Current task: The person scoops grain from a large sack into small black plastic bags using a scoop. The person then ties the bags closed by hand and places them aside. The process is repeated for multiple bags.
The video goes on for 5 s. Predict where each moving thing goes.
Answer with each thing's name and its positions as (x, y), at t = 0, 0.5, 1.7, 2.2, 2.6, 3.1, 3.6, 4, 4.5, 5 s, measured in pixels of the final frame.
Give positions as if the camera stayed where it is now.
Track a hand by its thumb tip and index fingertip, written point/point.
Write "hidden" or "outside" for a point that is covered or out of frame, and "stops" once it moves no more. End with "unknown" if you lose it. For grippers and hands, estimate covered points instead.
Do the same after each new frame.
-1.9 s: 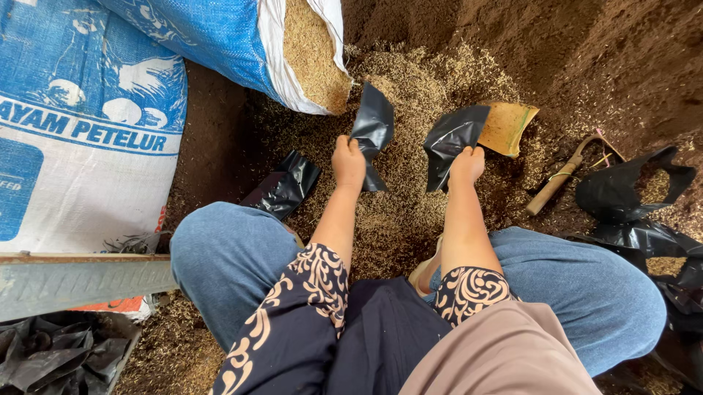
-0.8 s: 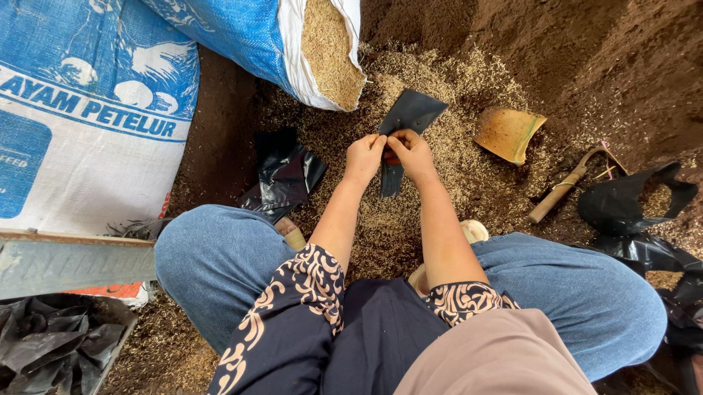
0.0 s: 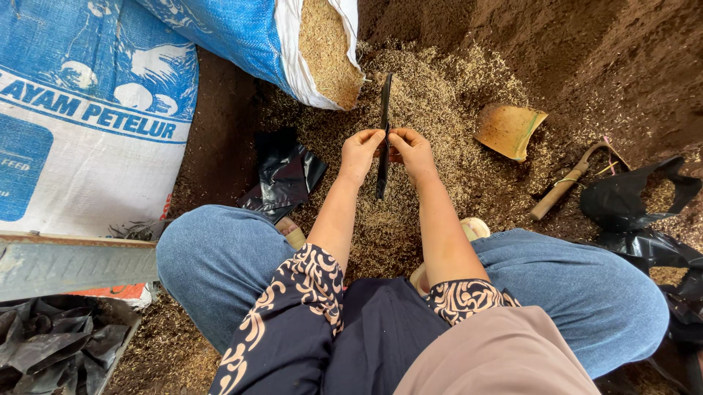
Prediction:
black plastic bag: (384, 136) (388, 131) (387, 108) (406, 123) (392, 126) (410, 138) (390, 146) (391, 151) (392, 157) (390, 157)
left hand: (381, 131)/(386, 132) (368, 135)/(368, 136) (374, 142)/(369, 142) (382, 159)/(383, 149) (373, 113)/(374, 122) (392, 148)/(396, 141) (390, 135)/(387, 131) (383, 135)/(381, 138) (393, 140)/(392, 134) (389, 135)/(390, 134)
right hand: (391, 135)/(389, 133) (407, 137)/(407, 136) (402, 148)/(402, 150) (418, 126)/(417, 120) (398, 139)/(392, 133) (409, 132)/(405, 131) (396, 137)/(395, 142) (386, 145)/(384, 144) (399, 133)/(398, 133) (397, 133)/(396, 135)

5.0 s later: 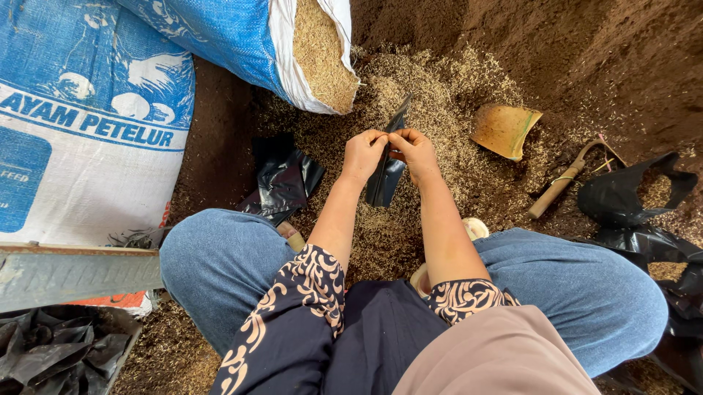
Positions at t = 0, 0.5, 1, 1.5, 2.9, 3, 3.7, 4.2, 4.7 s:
black plastic bag: (387, 159) (388, 157) (392, 165) (380, 144) (391, 131) (393, 129) (392, 135) (393, 139) (392, 153)
left hand: (385, 137)/(386, 137) (384, 138)/(384, 140) (381, 137)/(383, 141) (365, 130)/(365, 134) (373, 132)/(375, 132) (372, 131)/(374, 130) (381, 140)/(380, 140) (384, 138)/(376, 136) (370, 140)/(365, 143)
right hand: (393, 135)/(392, 137) (391, 137)/(390, 139) (392, 133)/(390, 136) (374, 154)/(377, 151) (386, 142)/(383, 143) (386, 141)/(383, 142) (413, 126)/(410, 132) (392, 140)/(395, 135) (405, 137)/(411, 142)

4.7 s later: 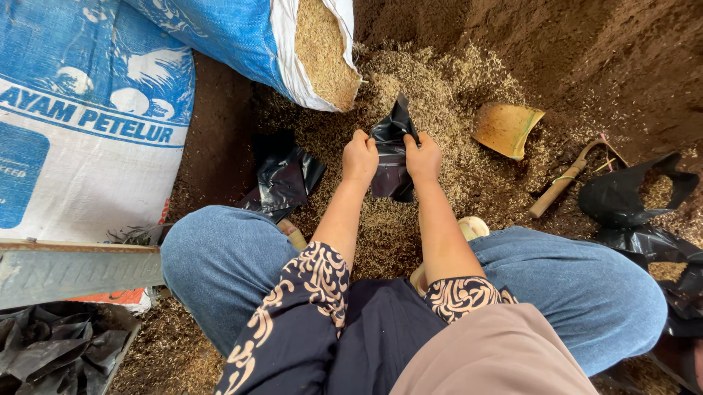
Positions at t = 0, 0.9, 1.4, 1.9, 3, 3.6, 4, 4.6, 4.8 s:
black plastic bag: (393, 151) (403, 157) (410, 133) (383, 124) (379, 154) (370, 169) (382, 157) (369, 162) (378, 169)
left hand: (372, 138)/(367, 141) (392, 133)/(382, 129) (392, 140)/(395, 138) (377, 122)/(380, 132) (356, 139)/(357, 135) (333, 154)/(334, 150) (350, 162)/(341, 159) (343, 159)/(335, 148) (360, 156)/(353, 140)
right hand: (407, 136)/(413, 140) (436, 119)/(436, 127) (441, 122)/(431, 128) (390, 116)/(399, 113) (411, 155)/(427, 126) (401, 165)/(402, 146) (406, 144)/(416, 129) (385, 163)/(396, 128) (398, 145)/(398, 144)

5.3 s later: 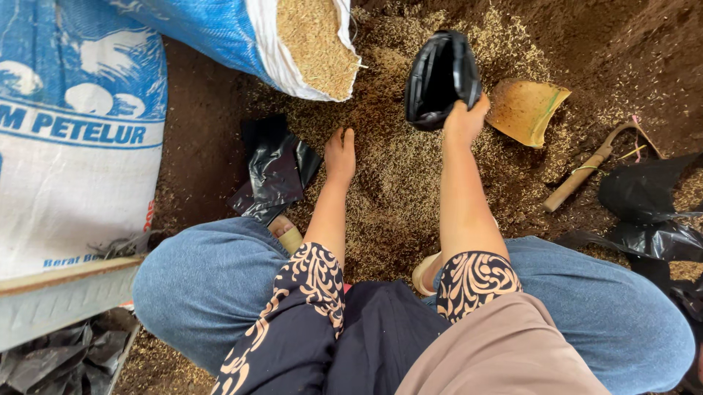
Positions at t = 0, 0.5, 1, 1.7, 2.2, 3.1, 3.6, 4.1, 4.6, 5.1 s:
black plastic bag: (442, 81) (412, 70) (415, 79) (415, 79) (415, 79) (440, 82) (396, 103) (359, 132) (387, 134) (359, 154)
yellow curved scoop: (526, 111) (526, 111) (526, 111) (485, 141) (433, 155) (451, 157) (439, 148) (468, 129) (447, 134) (388, 137)
left hand: (350, 129)/(341, 126) (371, 119)/(349, 105) (367, 128)/(343, 117) (350, 127)/(331, 126) (383, 134)/(368, 130) (434, 106)/(405, 97) (368, 110)/(366, 104) (333, 131)/(331, 120) (383, 132)/(381, 122) (355, 148)/(345, 143)
right hand: (460, 102)/(478, 90) (418, 86)/(449, 67) (545, 118)/(585, 119) (512, 150)/(532, 121) (439, 176)/(466, 134) (441, 156)/(461, 154) (452, 145)/(436, 145) (481, 125)/(479, 128) (460, 122)/(475, 119) (374, 142)/(412, 105)

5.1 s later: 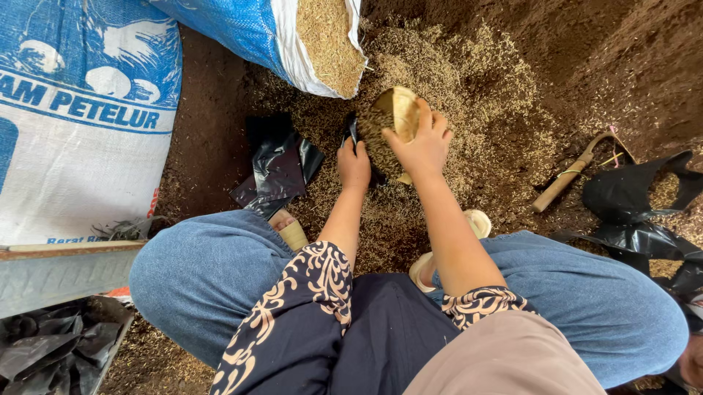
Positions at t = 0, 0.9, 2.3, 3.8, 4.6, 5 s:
black plastic bag: (365, 148) (359, 152) (387, 149) stops
yellow curved scoop: (398, 129) (470, 141) (480, 119) (469, 128) (449, 123) (470, 112)
left hand: (361, 141)/(351, 138) (330, 132)/(331, 141) (360, 120)/(343, 113) (345, 113)/(328, 110) (419, 89)/(400, 79) (371, 131)/(364, 127)
right hand: (384, 134)/(421, 100) (437, 134)/(451, 136) (383, 27)/(391, 21) (474, 132)/(496, 110) (452, 109)/(462, 104) (473, 101)/(486, 99)

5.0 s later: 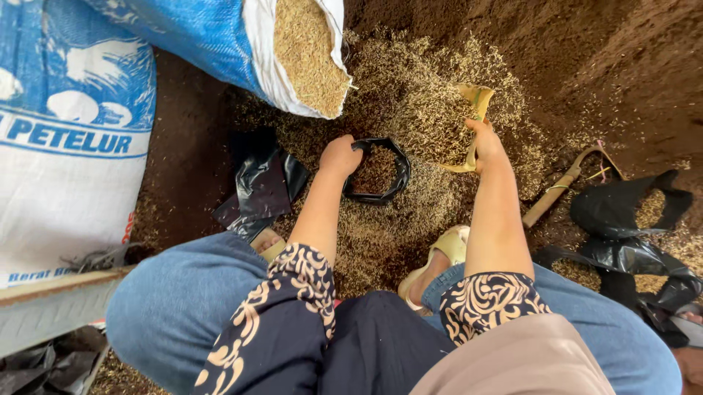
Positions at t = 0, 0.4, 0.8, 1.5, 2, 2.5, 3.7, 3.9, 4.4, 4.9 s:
black plastic bag: (376, 170) (392, 175) (385, 164) (378, 169) (386, 155) (389, 160) (398, 163) (400, 165) (399, 159) (400, 154)
yellow curved scoop: (462, 128) (431, 164) (427, 119) (475, 115) (481, 119) stops
left hand: (361, 150)/(354, 146) (386, 132)/(378, 139) (381, 146)/(371, 145) (351, 151)/(343, 141) (355, 123)/(349, 122) (358, 141)/(351, 141) (407, 172)/(403, 167) (365, 158)/(366, 156) (357, 169)/(359, 163) (387, 159)/(365, 150)
right hand: (464, 123)/(477, 119) (442, 161)/(454, 159) (411, 133)/(449, 126) (467, 122)/(531, 113) (432, 146)/(433, 143) (432, 134)/(439, 131) (397, 169)/(389, 171) (395, 151)/(385, 151) (409, 153)/(411, 147) (409, 146)/(397, 143)

